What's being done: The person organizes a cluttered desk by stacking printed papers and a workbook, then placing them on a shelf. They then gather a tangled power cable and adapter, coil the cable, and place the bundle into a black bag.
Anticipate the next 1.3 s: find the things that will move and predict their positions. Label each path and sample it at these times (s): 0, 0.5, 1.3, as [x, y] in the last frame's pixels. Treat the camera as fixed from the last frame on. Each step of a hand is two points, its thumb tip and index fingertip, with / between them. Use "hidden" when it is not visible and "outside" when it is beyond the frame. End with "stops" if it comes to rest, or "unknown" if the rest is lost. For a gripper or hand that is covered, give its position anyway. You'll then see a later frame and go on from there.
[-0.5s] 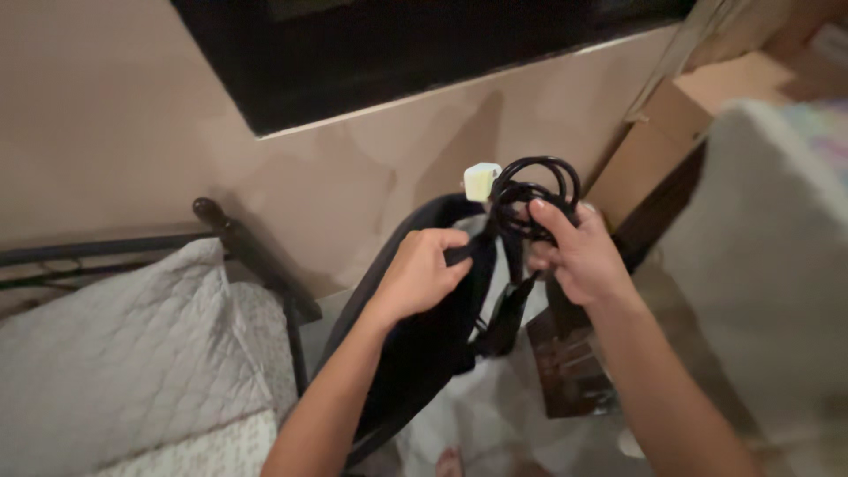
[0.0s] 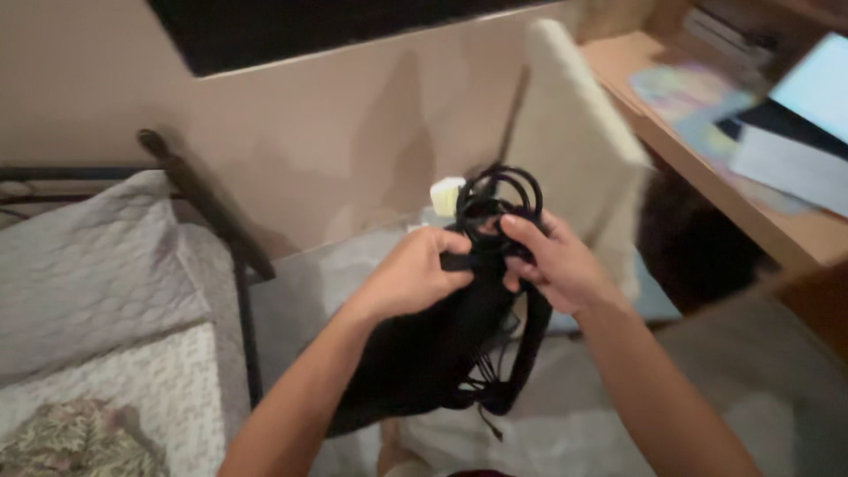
black bag: [437, 344] outside [776, 321]
coiled black power cable with white plug: [496, 205] [734, 324] outside
left hand: [469, 276]/[465, 268] [699, 413]/[708, 408] [824, 238]/[812, 225]
right hand: [509, 215]/[492, 221] [761, 348]/[739, 346] outside

